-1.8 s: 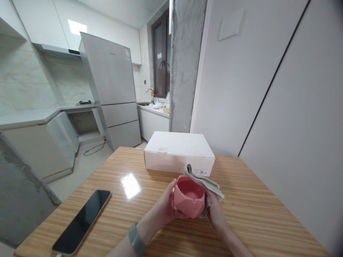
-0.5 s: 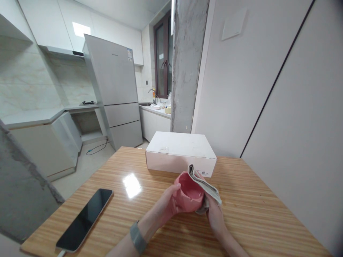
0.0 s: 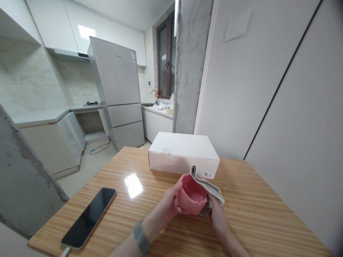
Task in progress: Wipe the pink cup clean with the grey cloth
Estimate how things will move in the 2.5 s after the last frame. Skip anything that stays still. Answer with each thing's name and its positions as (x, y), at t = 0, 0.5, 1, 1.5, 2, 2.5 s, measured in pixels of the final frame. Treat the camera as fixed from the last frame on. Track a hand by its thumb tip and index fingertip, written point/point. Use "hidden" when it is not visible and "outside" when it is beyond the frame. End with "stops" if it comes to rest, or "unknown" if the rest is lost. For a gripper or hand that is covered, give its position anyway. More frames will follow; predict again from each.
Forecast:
left hand: (182, 182)/(191, 184) (180, 181)/(191, 191) (183, 184)/(188, 183) (181, 183)/(186, 184) (182, 184)/(189, 190) (183, 184)/(191, 193)

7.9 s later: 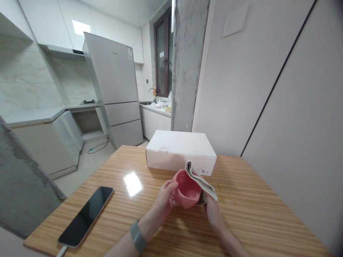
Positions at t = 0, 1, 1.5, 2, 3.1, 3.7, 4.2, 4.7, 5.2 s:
pink faceted cup: (186, 189) (184, 184) (187, 194) (189, 191) (180, 183) (187, 185) (187, 181) (184, 181) (187, 181)
left hand: (177, 182)/(178, 183) (175, 180)/(178, 184) (177, 180)/(183, 183) (181, 184)/(185, 185) (177, 179)/(178, 174) (176, 179)/(181, 176) (176, 178)/(180, 173) (177, 179)/(171, 168) (174, 177)/(176, 169)
right hand: (202, 183)/(193, 176) (200, 187)/(192, 179) (202, 185)/(192, 178) (203, 186)/(195, 181) (200, 197)/(200, 189) (206, 182)/(196, 177) (207, 183)/(201, 179) stops

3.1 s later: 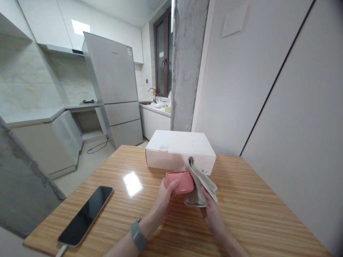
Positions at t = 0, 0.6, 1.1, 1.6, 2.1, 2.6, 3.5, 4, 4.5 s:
pink faceted cup: (180, 183) (186, 184) (186, 181) (183, 180) (186, 180) stops
left hand: (176, 179)/(178, 174) (176, 179)/(181, 176) (175, 178)/(180, 173) (176, 178)/(171, 167) (174, 177)/(176, 169) (179, 181)/(174, 172) (174, 176)/(180, 172) (174, 177)/(180, 173) (178, 180)/(182, 175)
right hand: (199, 196)/(199, 189) (205, 181)/(196, 176) (206, 182)/(200, 178) (204, 181)/(196, 178) (205, 182)/(199, 178) (204, 183)/(197, 179) (204, 185)/(199, 179) (204, 182)/(198, 179) (205, 182)/(198, 179)

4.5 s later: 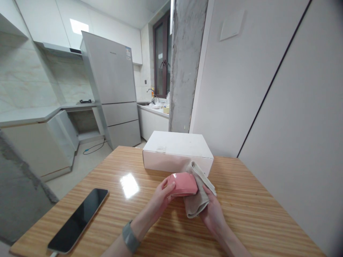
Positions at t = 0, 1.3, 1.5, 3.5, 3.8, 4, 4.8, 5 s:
left hand: (175, 182)/(179, 177) (176, 181)/(172, 176) (175, 182)/(171, 172) (174, 181)/(173, 174) (171, 178)/(173, 172) (176, 183)/(177, 173) (174, 181)/(172, 172) (178, 185)/(176, 172)

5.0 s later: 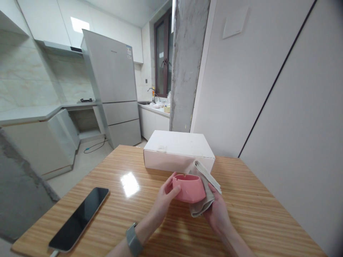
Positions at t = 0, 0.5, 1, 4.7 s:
grey folded cloth: (207, 189) (202, 190) (205, 191) (200, 191)
left hand: (179, 185)/(177, 172) (179, 186)/(174, 174) (177, 184)/(178, 173) (185, 192)/(173, 171)

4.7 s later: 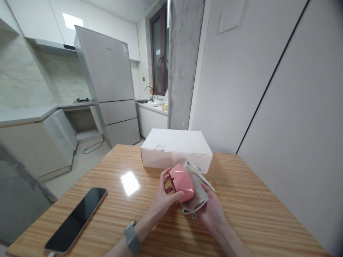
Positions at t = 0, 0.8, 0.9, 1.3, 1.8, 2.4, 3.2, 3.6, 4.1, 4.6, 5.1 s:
left hand: (183, 189)/(171, 169) (180, 187)/(173, 170) (180, 188)/(171, 170) (186, 200)/(173, 167) (184, 195)/(174, 171) (177, 183)/(171, 168) (180, 186)/(176, 173) (185, 197)/(172, 169) (183, 191)/(175, 173) (182, 190)/(173, 168) (185, 202)/(174, 171)

